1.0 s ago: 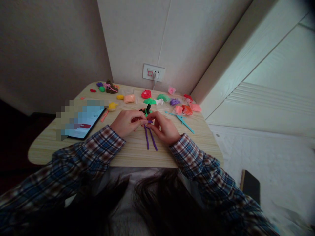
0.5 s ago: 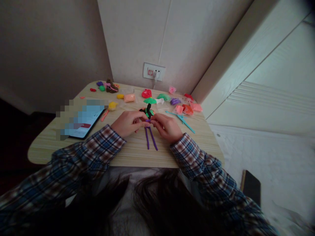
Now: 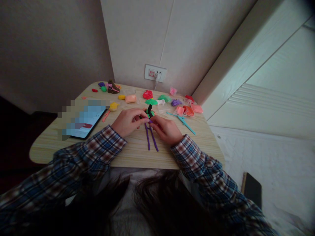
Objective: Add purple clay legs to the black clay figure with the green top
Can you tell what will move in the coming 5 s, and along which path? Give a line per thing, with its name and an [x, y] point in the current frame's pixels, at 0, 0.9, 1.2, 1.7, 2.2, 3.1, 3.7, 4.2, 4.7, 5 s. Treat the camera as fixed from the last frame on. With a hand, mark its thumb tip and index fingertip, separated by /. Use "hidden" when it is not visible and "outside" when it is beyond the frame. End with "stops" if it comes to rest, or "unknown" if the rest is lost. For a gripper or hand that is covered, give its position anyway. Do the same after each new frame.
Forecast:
small purple clay piece: [150, 121] [145, 117] [147, 116] [150, 120] [150, 120] [146, 112] [146, 116] stops
left hand: [149, 120]/[147, 121] [146, 115]/[145, 115] [148, 119]/[147, 117] [148, 120]/[148, 122] [150, 120]/[148, 123] [145, 114]/[144, 112] [147, 118]/[145, 116] stops
right hand: [151, 125]/[149, 125] [152, 125]/[149, 123] [154, 123]/[150, 117] [150, 127]/[150, 120] [150, 124]/[150, 127] [145, 116]/[144, 116] [146, 118]/[147, 119] [148, 119]/[149, 122] [147, 120]/[147, 123] [147, 120]/[146, 120]

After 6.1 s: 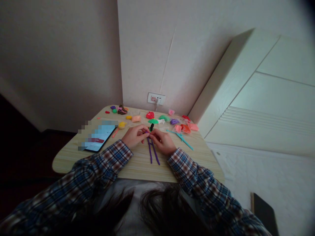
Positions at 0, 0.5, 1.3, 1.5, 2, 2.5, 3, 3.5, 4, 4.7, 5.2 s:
small purple clay piece: [150, 134] [150, 136] [148, 136] [148, 136] [149, 137] [148, 137] [148, 137] [148, 135] [149, 136] [154, 129] [152, 128]
left hand: [150, 135]/[150, 134] [150, 137]/[150, 136] [148, 136]/[148, 136] [148, 136]/[148, 137] [148, 137]/[148, 137] [148, 137]/[148, 137] [148, 137]/[148, 138] [149, 139]/[149, 136] [149, 136]/[148, 136] [156, 132]/[155, 130] [152, 131]/[153, 129]
right hand: [150, 137]/[150, 138] [150, 138]/[150, 141] [149, 138]/[149, 141] [149, 138]/[149, 141] [149, 139]/[149, 142] [149, 139]/[149, 141] [149, 139]/[149, 142] [150, 137]/[150, 138] [151, 136]/[151, 138] [156, 131]/[157, 131] [155, 130]/[154, 131]

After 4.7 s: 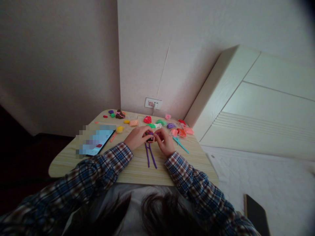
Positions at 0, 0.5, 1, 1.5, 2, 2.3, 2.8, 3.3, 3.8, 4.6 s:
right hand: [154, 135]/[154, 135] [153, 134]/[152, 135] [151, 132]/[149, 135] [151, 133]/[151, 140] [151, 133]/[151, 139] [151, 133]/[151, 140] [151, 133]/[151, 139] [150, 134]/[150, 140] [150, 135]/[150, 139] [151, 134]/[149, 135]

